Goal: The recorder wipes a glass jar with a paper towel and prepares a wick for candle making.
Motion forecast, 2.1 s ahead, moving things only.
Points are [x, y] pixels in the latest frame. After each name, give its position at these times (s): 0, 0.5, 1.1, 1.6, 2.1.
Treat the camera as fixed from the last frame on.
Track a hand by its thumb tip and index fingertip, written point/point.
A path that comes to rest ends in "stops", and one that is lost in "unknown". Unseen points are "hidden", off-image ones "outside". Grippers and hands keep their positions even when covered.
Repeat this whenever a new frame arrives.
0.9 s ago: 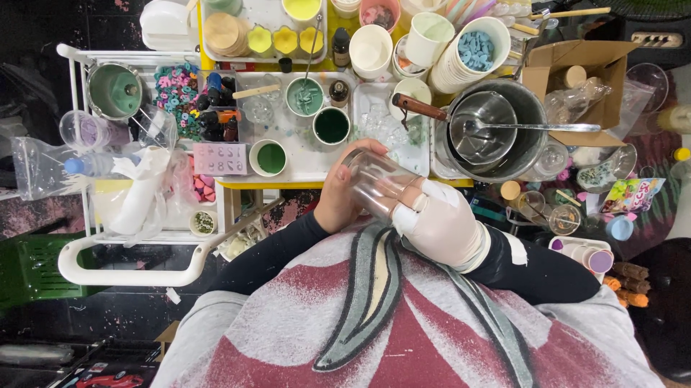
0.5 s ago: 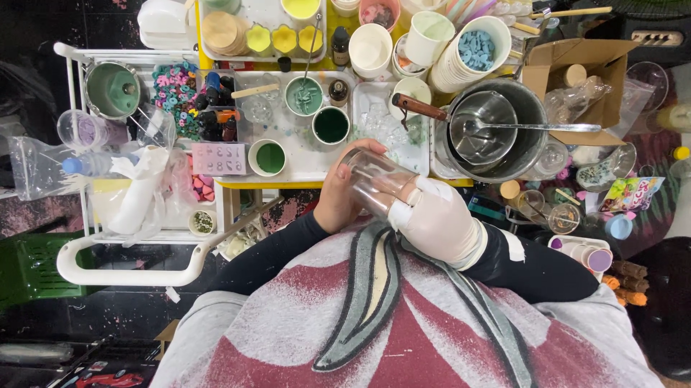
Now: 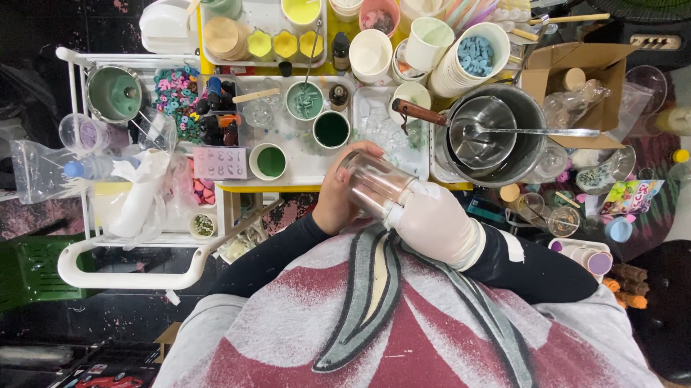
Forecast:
right hand: [387, 212]/[360, 191] [390, 212]/[370, 192] [386, 203]/[362, 182] [379, 201]/[355, 185] [370, 195]/[348, 179]

